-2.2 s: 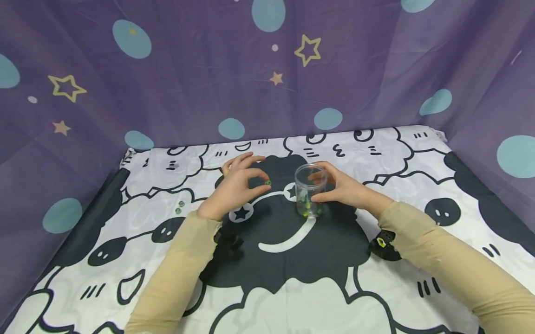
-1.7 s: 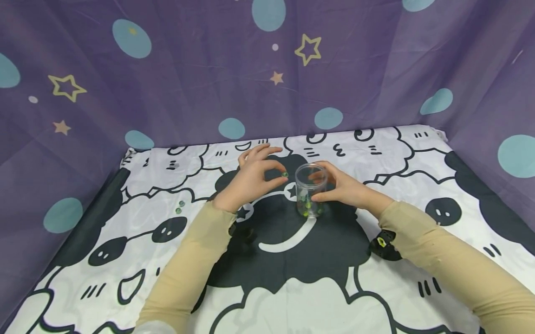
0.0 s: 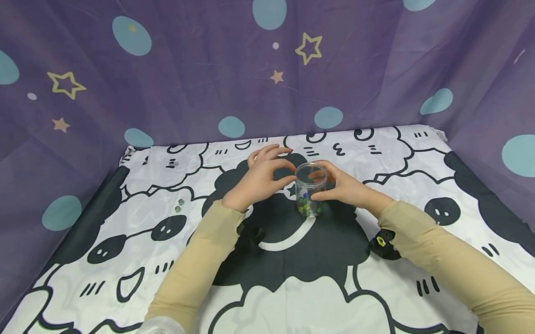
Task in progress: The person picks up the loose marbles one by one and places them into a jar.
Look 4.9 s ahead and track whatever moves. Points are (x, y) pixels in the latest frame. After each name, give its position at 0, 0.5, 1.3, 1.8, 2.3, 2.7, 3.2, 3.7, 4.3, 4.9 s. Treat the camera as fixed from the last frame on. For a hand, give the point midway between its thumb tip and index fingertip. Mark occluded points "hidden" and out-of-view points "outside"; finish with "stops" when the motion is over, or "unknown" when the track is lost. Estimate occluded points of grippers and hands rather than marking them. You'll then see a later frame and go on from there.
left hand: (289, 177) (279, 185) (256, 196) (247, 199) (236, 203) (223, 205) (192, 205) (176, 208) stops

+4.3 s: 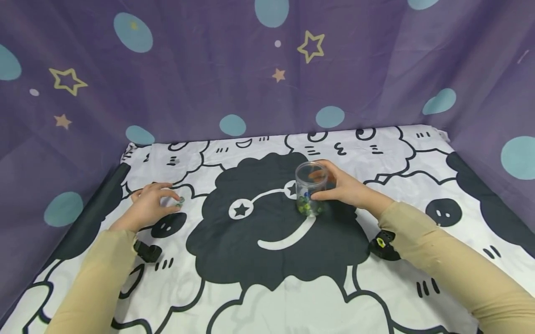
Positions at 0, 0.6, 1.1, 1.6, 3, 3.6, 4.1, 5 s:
green glass marble: (178, 206) (178, 206) (178, 206) (178, 205) hidden (184, 204) (194, 201) (222, 195)

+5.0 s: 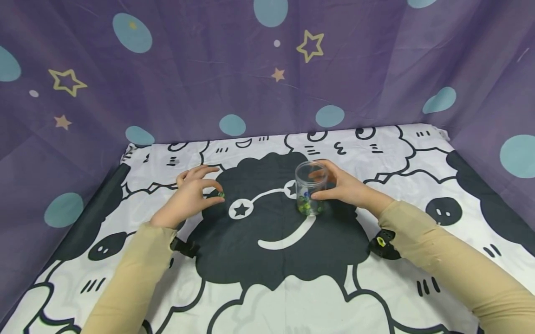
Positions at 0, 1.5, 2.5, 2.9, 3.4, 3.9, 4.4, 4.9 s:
green glass marble: (222, 195) (280, 170) (306, 168) hidden hidden hidden hidden hidden
left hand: (216, 198) (275, 173) (302, 172) (297, 172) (287, 177) (273, 185) (260, 188) (240, 186)

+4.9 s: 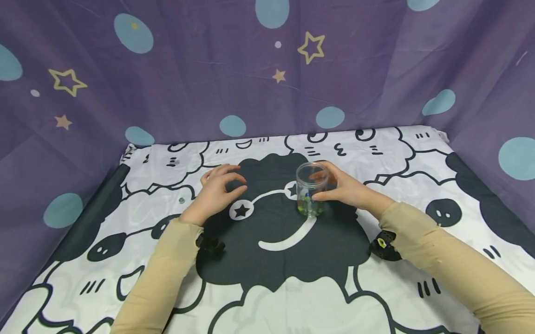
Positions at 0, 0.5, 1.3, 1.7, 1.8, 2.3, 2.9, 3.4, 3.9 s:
left hand: (241, 187) (218, 186) (188, 191) (179, 197) (179, 197) (176, 200) stops

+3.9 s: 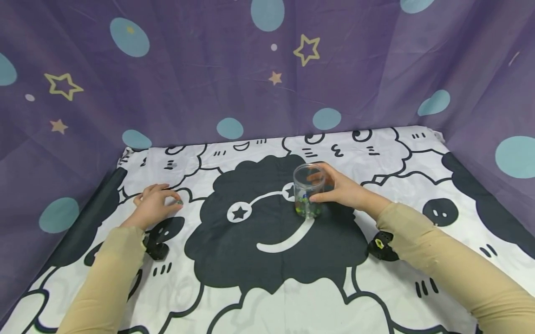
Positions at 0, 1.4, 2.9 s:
green glass marble: (180, 202) (209, 200) hidden
left hand: (175, 206) (204, 204) unknown

